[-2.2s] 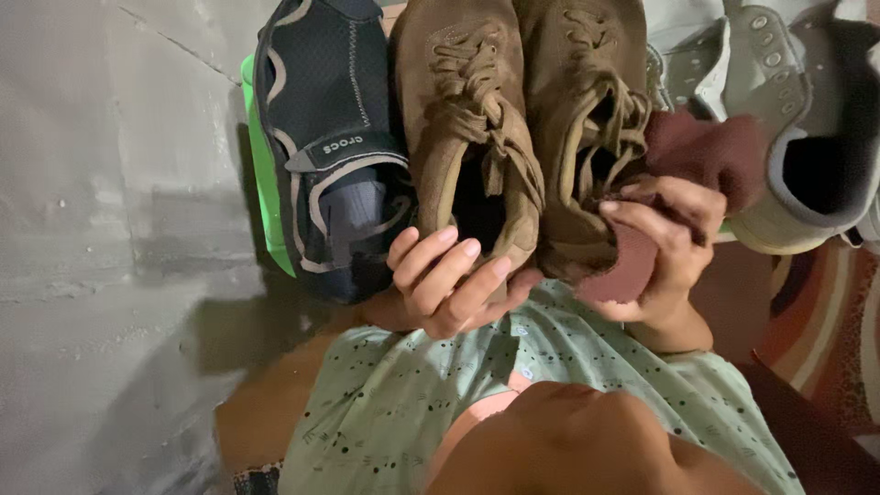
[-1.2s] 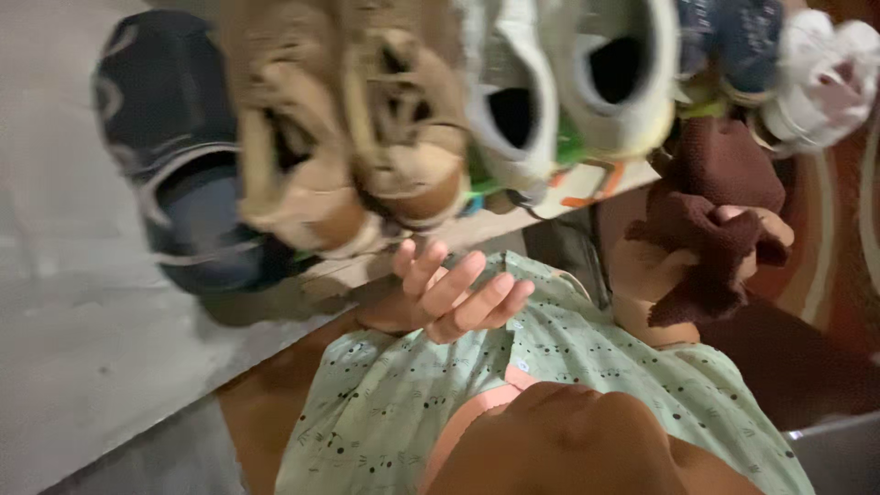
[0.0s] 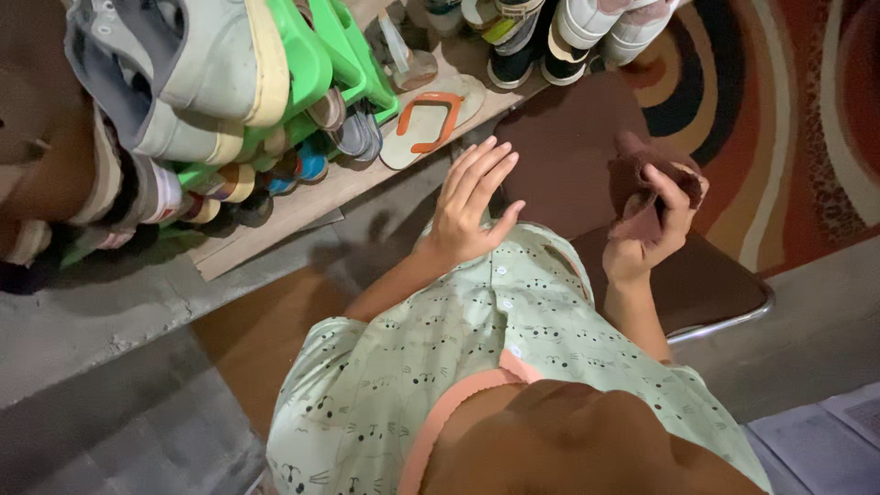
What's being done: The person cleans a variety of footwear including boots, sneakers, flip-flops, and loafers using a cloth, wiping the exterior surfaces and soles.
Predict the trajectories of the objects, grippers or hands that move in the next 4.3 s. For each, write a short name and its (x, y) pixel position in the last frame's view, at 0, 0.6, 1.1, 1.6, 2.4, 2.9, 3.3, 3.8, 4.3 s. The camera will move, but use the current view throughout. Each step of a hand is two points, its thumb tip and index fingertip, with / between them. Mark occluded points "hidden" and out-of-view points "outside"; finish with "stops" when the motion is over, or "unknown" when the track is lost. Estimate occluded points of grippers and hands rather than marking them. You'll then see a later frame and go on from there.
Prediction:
maroon cloth: (646, 186) (556, 159) (462, 112) (451, 122) (470, 186) (578, 92) (537, 203) (507, 158) (474, 139)
navy canvas sneaker with white toe cap: (474, 20) (474, 20) (474, 20) (468, 28) (424, 106) (490, 130) (498, 116) (473, 88) (457, 113)
left hand: (517, 200)/(512, 155) (474, 172)/(464, 121) (416, 154)/(406, 112) (411, 154)/(404, 113) (412, 134)/(421, 114) (442, 136)/(491, 144) (451, 129)/(449, 99) (422, 124)/(428, 88) (397, 141)/(400, 111)
right hand: (636, 200)/(648, 171) (543, 162)/(557, 140) (474, 141)/(466, 74) (473, 127)/(444, 88) (451, 204)/(432, 195) (574, 134)/(567, 76) (566, 229)/(525, 220) (515, 209)/(488, 200) (463, 134)/(466, 113)

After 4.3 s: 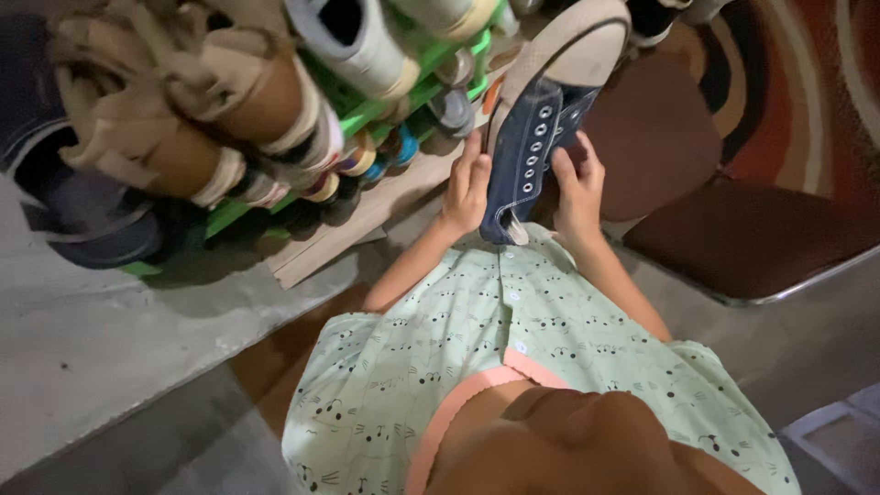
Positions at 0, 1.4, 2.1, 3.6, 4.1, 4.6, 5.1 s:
maroon cloth: (567, 154) (503, 170) (510, 203) (454, 214) (578, 193) (600, 155) (503, 219)
navy canvas sneaker with white toe cap: (543, 127) (516, 135) (496, 157) (491, 171) (481, 159) (484, 142) (501, 131)
left hand: (484, 156)/(485, 125) (459, 177)/(463, 136) (450, 190)/(447, 142) (439, 173)/(453, 144) (423, 180)/(433, 139) (427, 177)/(435, 135) (429, 168)/(438, 151)
right hand: (556, 149)/(558, 127) (485, 184)/(491, 155) (489, 208)/(517, 190) (460, 252)/(450, 243) (604, 165)/(594, 161) (608, 178)/(614, 120) (526, 260)/(501, 246)

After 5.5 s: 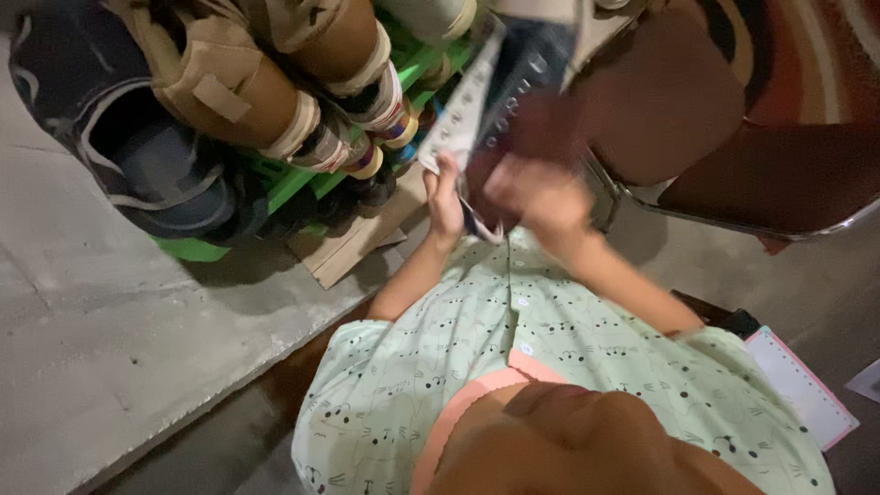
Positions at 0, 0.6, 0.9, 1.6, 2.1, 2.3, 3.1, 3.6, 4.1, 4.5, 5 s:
maroon cloth: (529, 144) (552, 127) (588, 197) (597, 191) (513, 197) (586, 191) (570, 158) (570, 175) (588, 153) (705, 88) (652, 127)
navy canvas sneaker with white toe cap: (509, 103) (537, 99) (555, 114) (544, 116) (508, 101) (512, 128) (508, 137) (496, 124) (552, 86) (595, 73) outside
left hand: (441, 165)/(450, 156) (465, 152)/(473, 147) (478, 159)/(493, 131) (518, 175)/(529, 150) (447, 155)/(503, 148) (458, 157)/(494, 160) (463, 185)/(505, 150) (439, 184)/(489, 153) (542, 166)/(531, 126) (595, 148)/(564, 101) (552, 73)/(530, 21)
right hand: (514, 188)/(505, 172) (571, 167)/(567, 143) (590, 230)/(586, 233) (588, 203)/(601, 180) (516, 243)/(491, 226) (608, 242)/(583, 214) (596, 198)/(552, 156) (596, 206)/(582, 199) (592, 172)/(584, 137) (716, 109)/(699, 111) (614, 126)/(622, 139)

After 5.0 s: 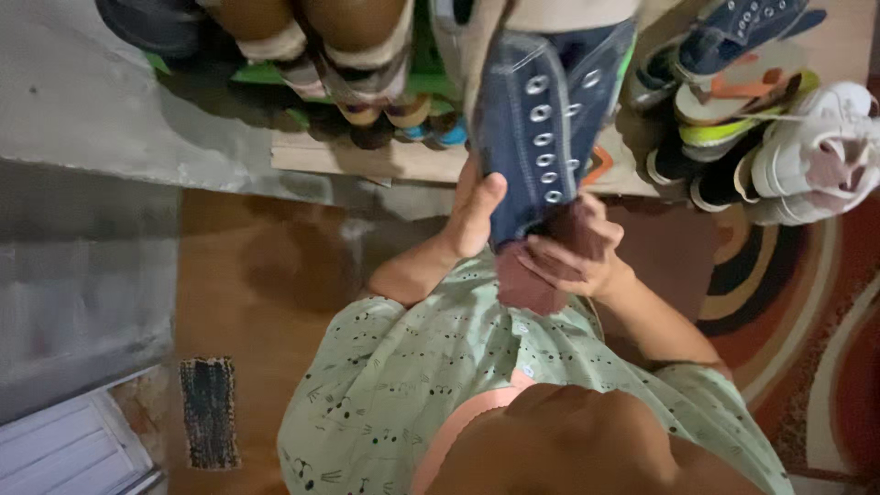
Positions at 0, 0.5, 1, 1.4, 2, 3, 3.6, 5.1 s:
maroon cloth: (543, 268) (573, 49) (507, 29) outside (738, 129) (616, 51) (580, 104) (663, 189)
navy canvas sneaker with white toe cap: (543, 110) outside outside outside stops
navy canvas sneaker with white toe cap: (745, 28) (745, 28) (745, 28) (745, 28) (745, 28) outside (651, 20) (592, 131)
left hand: (494, 173)/(513, 125) (436, 127)/(403, 26) (468, 163)/(442, 85) (480, 189)/(460, 118) (608, 171)/(616, 91) (542, 93)/(536, 58) (535, 95)/(535, 65) (538, 126)/(582, 139)
right hand: (523, 247)/(517, 260) (516, 124)/(570, 22) (488, 116)/outside (581, 32)/outside (712, 145)/(737, 128) (597, 66)/(625, 39) (560, 118)/(583, 102) (687, 225)/(669, 193)

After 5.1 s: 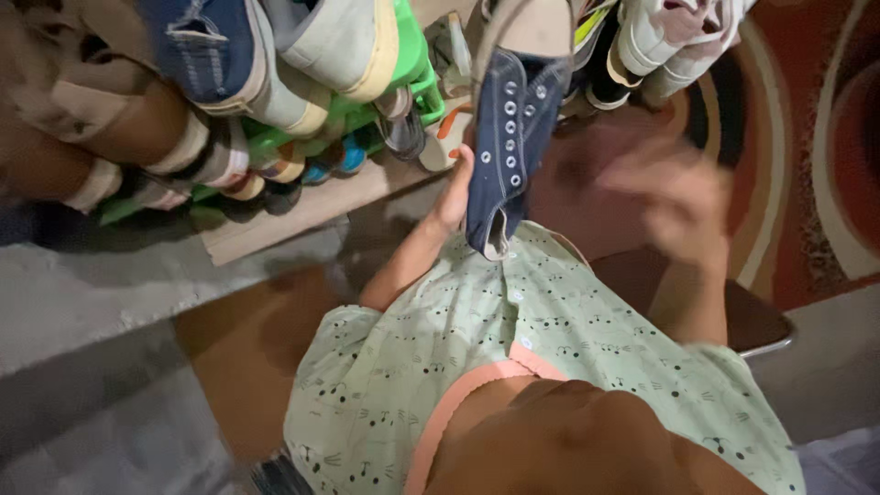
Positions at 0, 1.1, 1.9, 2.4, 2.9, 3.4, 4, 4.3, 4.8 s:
maroon cloth: (598, 172) (425, 250) (437, 201) (499, 197) (512, 230) (512, 247) (480, 230) (486, 219) (497, 225)
navy canvas sneaker with white toe cap: (514, 127) (371, 195) (389, 211) (401, 202) (379, 190) (392, 190) (417, 200) (415, 184) (431, 187)
left hand: (461, 145)/(509, 134) (367, 239)/(372, 183) (397, 254)/(402, 196) (400, 222)/(413, 181) (403, 216)/(412, 160) (393, 217)/(386, 167) (418, 218)/(413, 172) (444, 269)/(396, 178) (433, 242)/(415, 183)
right hand: (636, 197)/(604, 176) (430, 296)/(412, 276) (444, 214)/(435, 206) (497, 225)/(494, 205) (505, 273)/(501, 264) (504, 278)/(497, 264) (419, 238)/(477, 227) (443, 231)/(488, 214) (457, 232)/(497, 213)

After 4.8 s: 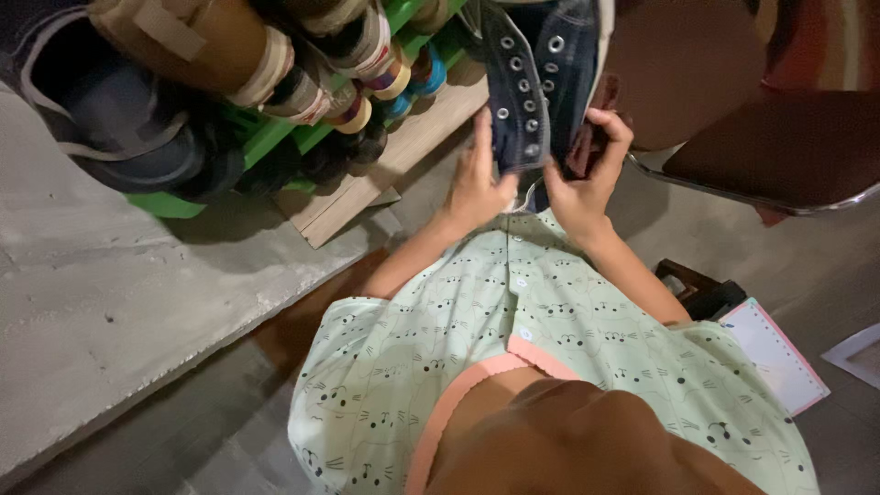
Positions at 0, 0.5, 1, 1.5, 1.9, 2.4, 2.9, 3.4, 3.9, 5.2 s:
maroon cloth: (594, 131) (559, 127) (592, 129) (554, 143) (633, 115) (528, 135) (493, 154) (493, 166) (775, 85) (609, 137)
navy canvas sneaker with white toe cap: (539, 89) (525, 94) (513, 111) (523, 116) (488, 145) (491, 162) (503, 142) (521, 121) (515, 120) (570, 39)
left hand: (516, 171)/(483, 110) (472, 147)/(475, 108) (458, 140)/(473, 131) (485, 155)/(490, 118) (442, 147)/(449, 134) (460, 155)/(466, 156) (461, 142)/(469, 138) (459, 151)/(476, 117) (456, 140)/(467, 106) (485, 103)/(502, 92)
right hand: (545, 151)/(594, 115) (498, 167)/(545, 97) (561, 144)/(580, 150) (501, 186)/(518, 147) (617, 100)/(621, 97) (539, 172)/(535, 130) (497, 196)/(489, 175) (524, 214)/(485, 198) (788, 112)/(795, 79) (573, 163)/(596, 129)

